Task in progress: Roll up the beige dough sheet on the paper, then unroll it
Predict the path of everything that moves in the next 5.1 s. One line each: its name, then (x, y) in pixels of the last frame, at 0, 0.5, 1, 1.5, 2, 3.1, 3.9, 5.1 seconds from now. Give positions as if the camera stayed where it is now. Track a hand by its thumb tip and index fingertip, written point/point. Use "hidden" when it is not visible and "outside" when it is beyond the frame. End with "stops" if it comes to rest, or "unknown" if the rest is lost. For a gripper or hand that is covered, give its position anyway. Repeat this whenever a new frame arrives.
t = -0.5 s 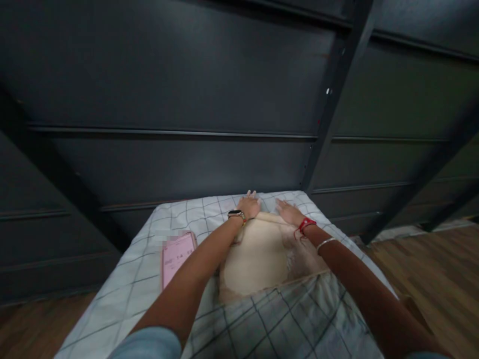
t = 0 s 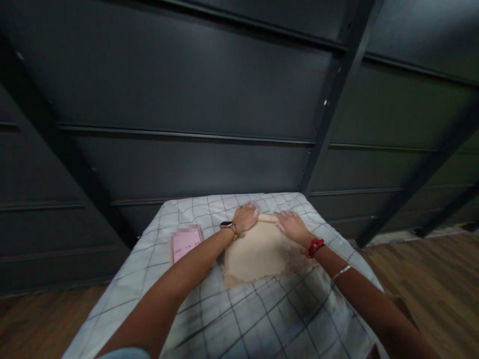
wooden rolling pin: (267, 218) (249, 239) (238, 229) (250, 233) (238, 231) (231, 227) (254, 240) (259, 219)
left hand: (257, 211)/(259, 208) (238, 242)/(237, 231) (227, 227)/(227, 224) (248, 253)/(246, 231) (238, 234)/(234, 228) (227, 227)/(227, 225) (248, 244)/(242, 231) (254, 196)/(252, 192)
right hand: (277, 221)/(274, 213) (260, 240)/(254, 231) (236, 214)/(234, 208) (250, 224)/(242, 218) (241, 225)/(237, 216) (223, 210)/(218, 202) (261, 227)/(266, 224) (270, 209)/(272, 210)

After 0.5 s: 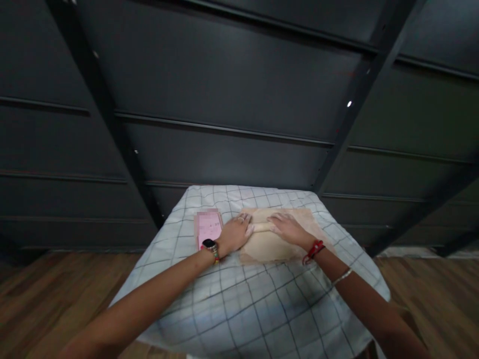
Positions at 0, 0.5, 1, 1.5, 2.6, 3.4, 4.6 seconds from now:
wooden rolling pin: (262, 227) (251, 218) (263, 223) (251, 219) (246, 215) (266, 229) (271, 212)
left hand: (252, 228)/(251, 220) (243, 214)/(242, 212) (260, 239)/(260, 221) (252, 222)/(249, 216) (243, 214)/(242, 213) (261, 231)/(256, 219) (268, 190)/(267, 186)
right hand: (272, 229)/(267, 222) (251, 204)/(249, 199) (263, 215)/(256, 209) (255, 214)/(252, 207) (240, 200)/(236, 192) (274, 218)/(278, 217) (283, 204)/(284, 205)

